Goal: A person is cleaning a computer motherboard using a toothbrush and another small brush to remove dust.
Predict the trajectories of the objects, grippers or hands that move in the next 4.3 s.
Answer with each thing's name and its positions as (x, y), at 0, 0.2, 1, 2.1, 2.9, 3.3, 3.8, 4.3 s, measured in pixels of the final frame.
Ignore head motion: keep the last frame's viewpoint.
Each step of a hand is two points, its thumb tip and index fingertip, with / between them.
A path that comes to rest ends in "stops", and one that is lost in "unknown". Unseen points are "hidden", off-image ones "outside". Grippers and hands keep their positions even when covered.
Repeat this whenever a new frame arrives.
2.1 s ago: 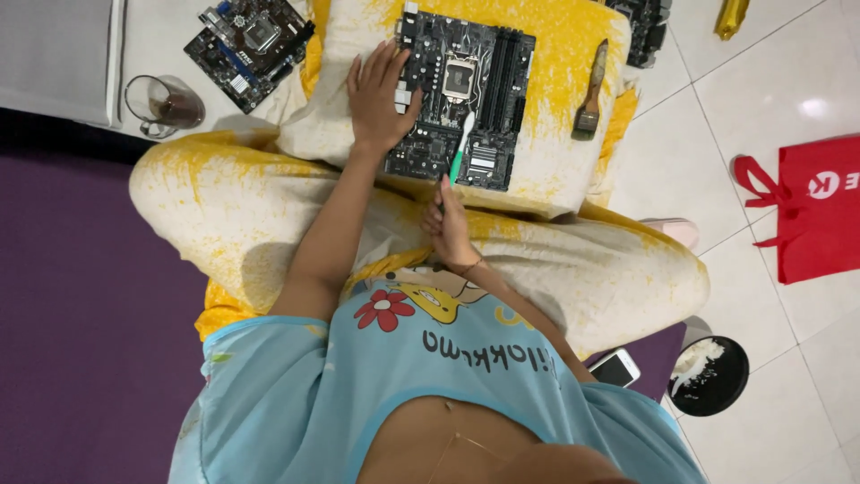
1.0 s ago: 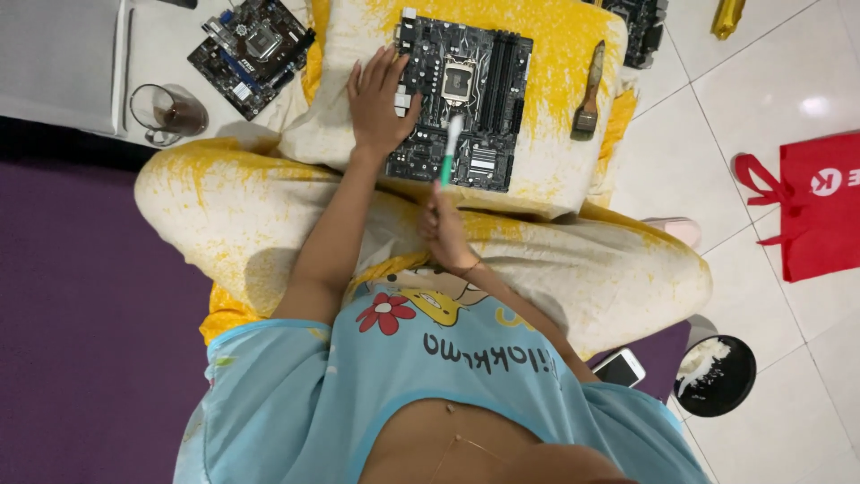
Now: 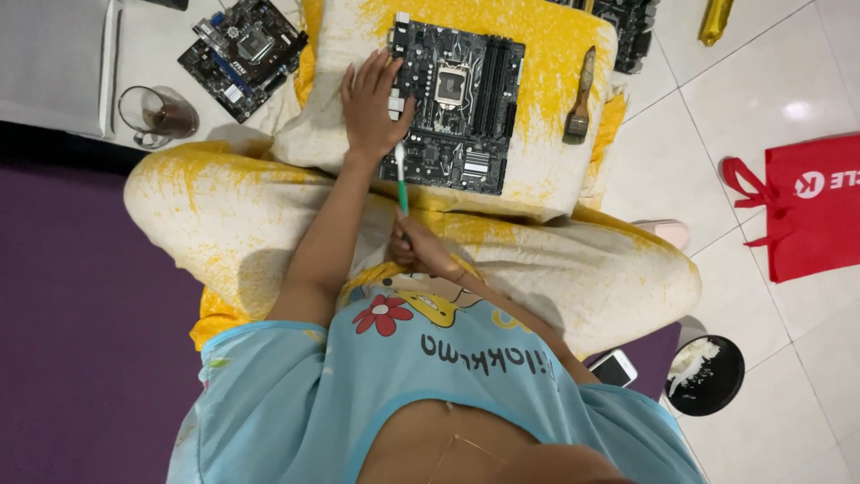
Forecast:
green and white toothbrush: (402, 188) (410, 180) (408, 180) (423, 167) (437, 165) (444, 162) (448, 165) (415, 179)
right hand: (402, 210)/(409, 235) (407, 204)/(411, 232) (408, 205)/(403, 229) (420, 195)/(416, 217) (428, 192)/(421, 214) (430, 191)/(423, 210) (437, 191)/(429, 214) (416, 200)/(414, 228)

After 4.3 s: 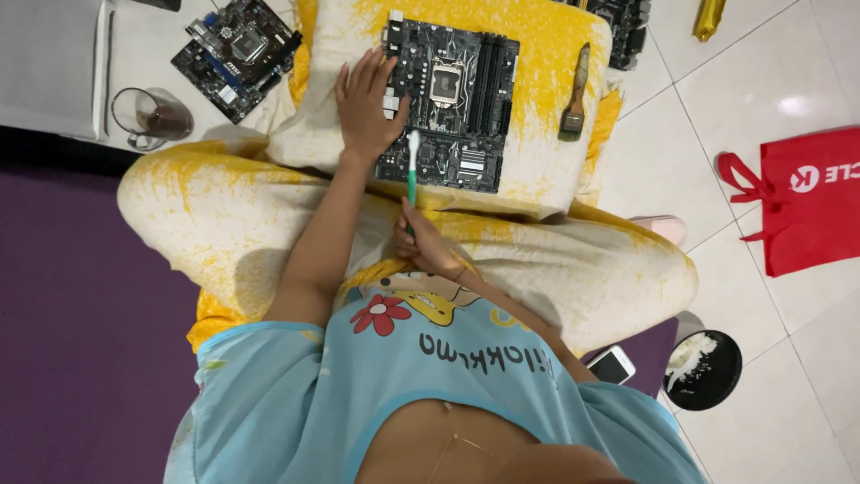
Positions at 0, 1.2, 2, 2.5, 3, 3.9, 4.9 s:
green and white toothbrush: (411, 179) (409, 173) (406, 175) (447, 161) (438, 168) (418, 172) (405, 180)
right hand: (413, 199)/(411, 227) (409, 199)/(410, 223) (406, 202)/(408, 226) (431, 186)/(425, 208) (428, 191)/(422, 215) (413, 198)/(410, 227) (405, 202)/(405, 228)

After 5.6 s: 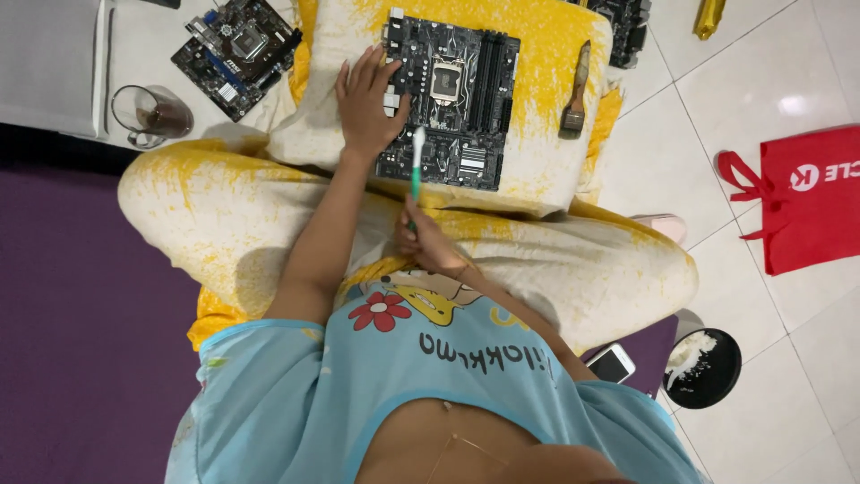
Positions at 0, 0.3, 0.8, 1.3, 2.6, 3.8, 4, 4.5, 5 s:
green and white toothbrush: (415, 173) (437, 168) (410, 174) (444, 161) (411, 171) (407, 172) (446, 159) (417, 170) (416, 166)
right hand: (412, 196)/(411, 224) (426, 191)/(419, 220) (411, 198)/(411, 223) (427, 186)/(420, 207) (414, 195)/(408, 220) (410, 197)/(407, 223) (435, 186)/(425, 208) (418, 195)/(413, 219) (416, 194)/(413, 220)

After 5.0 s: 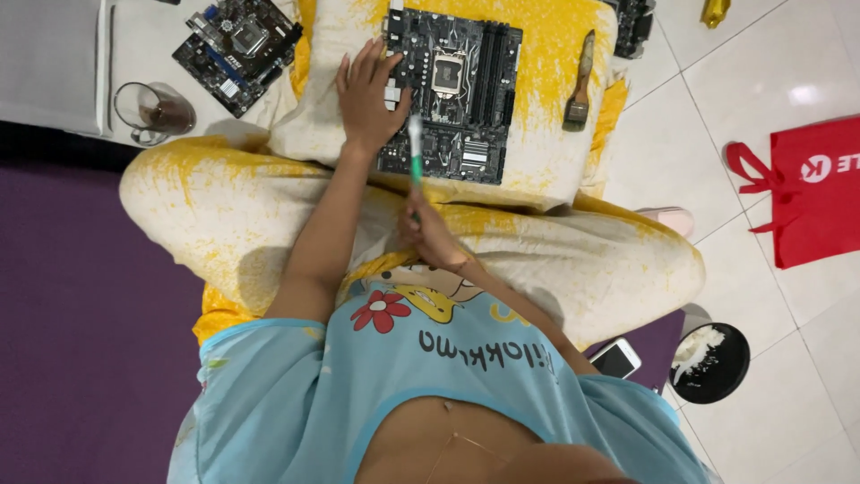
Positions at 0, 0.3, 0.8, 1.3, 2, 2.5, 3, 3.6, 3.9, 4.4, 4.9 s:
green and white toothbrush: (417, 161) (404, 173) (439, 156) (438, 160) (437, 158) (411, 168) (438, 155) (407, 171) (435, 162) (410, 165) (442, 112)
right hand: (416, 190)/(413, 216) (408, 195)/(410, 223) (428, 185)/(422, 209) (430, 187)/(423, 210) (428, 184)/(420, 212) (413, 191)/(413, 220) (429, 185)/(421, 205) (411, 197)/(411, 221) (426, 190)/(423, 216) (410, 196)/(408, 217) (432, 148)/(425, 179)

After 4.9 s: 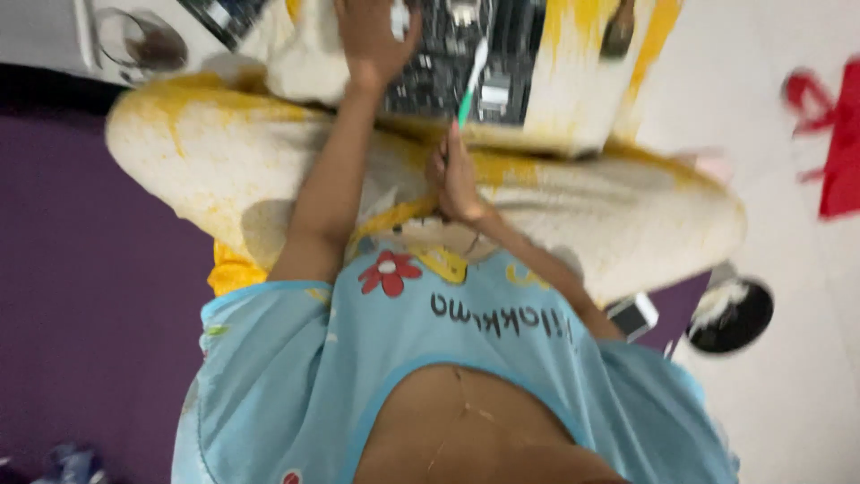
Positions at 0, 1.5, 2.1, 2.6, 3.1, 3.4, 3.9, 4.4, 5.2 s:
green and white toothbrush: (469, 91) (432, 143) (538, 131) (545, 126) (544, 126) (541, 126) (539, 123) (546, 130) (526, 134)
right hand: (454, 129)/(444, 161) (438, 173)/(429, 195) (568, 143)/(562, 143) (563, 128)/(573, 132) (554, 127)/(584, 133) (548, 130)/(577, 136) (543, 127)/(576, 146) (550, 130)/(587, 150) (534, 137)/(570, 151)

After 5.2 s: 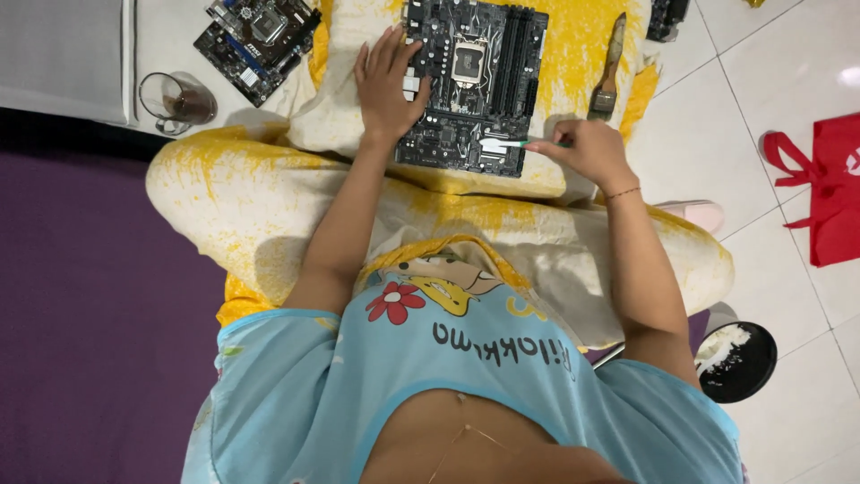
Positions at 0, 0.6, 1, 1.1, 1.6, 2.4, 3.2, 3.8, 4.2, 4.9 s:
green and white toothbrush: (521, 144) (535, 146) (531, 148) (545, 148) (542, 149) (517, 156) (526, 147) (540, 144) (534, 131) (520, 142)
right hand: (529, 146)/(566, 156) (539, 146)/(586, 156) (535, 149)/(580, 156) (548, 148)/(598, 155) (546, 149)/(593, 161) (522, 157)/(561, 166) (536, 146)/(573, 163) (545, 142)/(589, 157) (537, 135)/(578, 153) (524, 145)/(567, 161)

